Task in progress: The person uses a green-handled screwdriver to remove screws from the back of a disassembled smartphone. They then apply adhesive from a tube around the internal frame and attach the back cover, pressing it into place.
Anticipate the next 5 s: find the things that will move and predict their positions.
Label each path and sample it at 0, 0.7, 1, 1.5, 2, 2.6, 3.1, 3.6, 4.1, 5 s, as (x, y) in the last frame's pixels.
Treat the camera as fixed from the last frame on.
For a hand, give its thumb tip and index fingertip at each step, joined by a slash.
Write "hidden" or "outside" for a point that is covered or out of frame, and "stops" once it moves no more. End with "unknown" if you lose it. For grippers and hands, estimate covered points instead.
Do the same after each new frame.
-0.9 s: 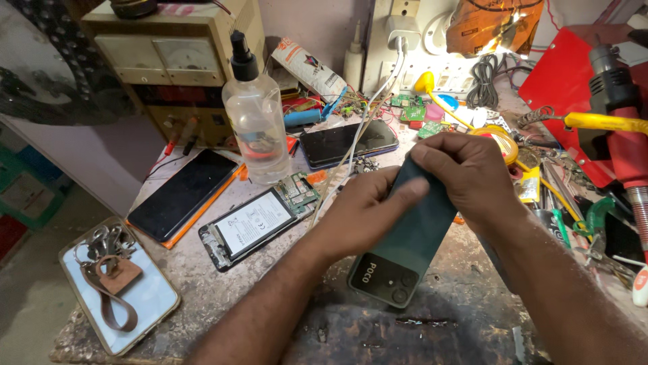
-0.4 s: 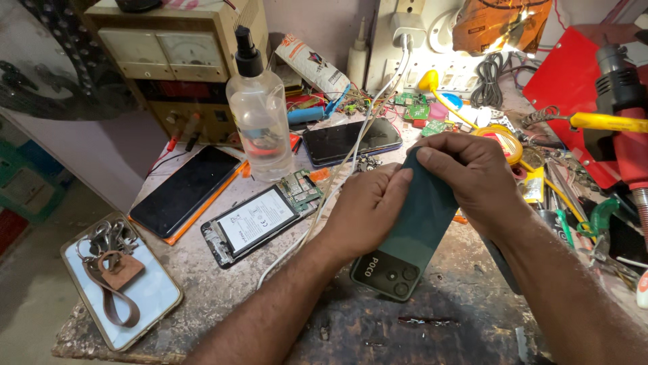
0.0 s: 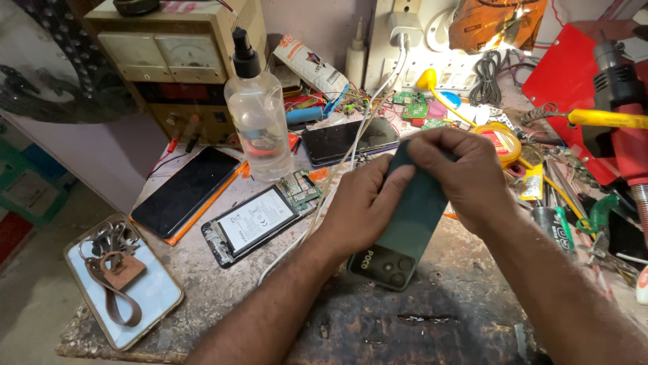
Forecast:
teal POCO smartphone: (405, 217) (401, 179) (408, 180) (399, 187) (400, 189) (399, 191) (407, 186) (402, 165) (399, 160) (400, 166)
left hand: (406, 169)/(404, 172) (393, 127)/(401, 128) (406, 136)/(411, 130) (388, 128)/(400, 128) (398, 141)/(398, 130) (382, 132)/(397, 130) (406, 135)/(404, 127) (393, 122)/(404, 110) (391, 124)/(392, 108) (392, 116)/(391, 111)
right hand: (423, 145)/(410, 144) (438, 137)/(427, 122) (426, 138)/(430, 127) (436, 135)/(422, 123) (428, 136)/(424, 125) (446, 137)/(424, 122) (439, 133)/(437, 120) (438, 124)/(431, 105) (437, 121)/(433, 98) (429, 118)/(430, 109)

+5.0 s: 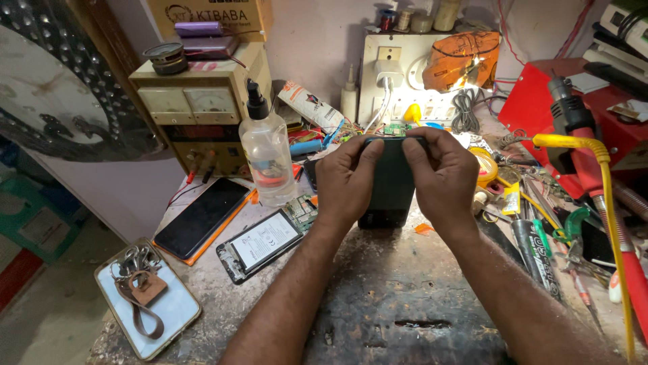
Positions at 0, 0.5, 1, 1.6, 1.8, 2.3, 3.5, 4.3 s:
teal POCO smartphone: (389, 184) (388, 183) (392, 185) (395, 187) (396, 187) (397, 189) (388, 204) (387, 212)
left hand: (379, 143)/(378, 139) (375, 144)/(376, 134) (379, 147)/(378, 135) (384, 175)/(386, 156) (384, 179)/(387, 160) (385, 188)/(388, 170) (316, 148)/(335, 151) (386, 188)/(386, 175)
right hand: (409, 143)/(410, 136) (394, 145)/(404, 137) (422, 138)/(408, 130) (422, 164)/(416, 144) (423, 169)/(417, 148) (422, 185)/(415, 166) (415, 194)/(404, 194) (414, 202)/(406, 161)

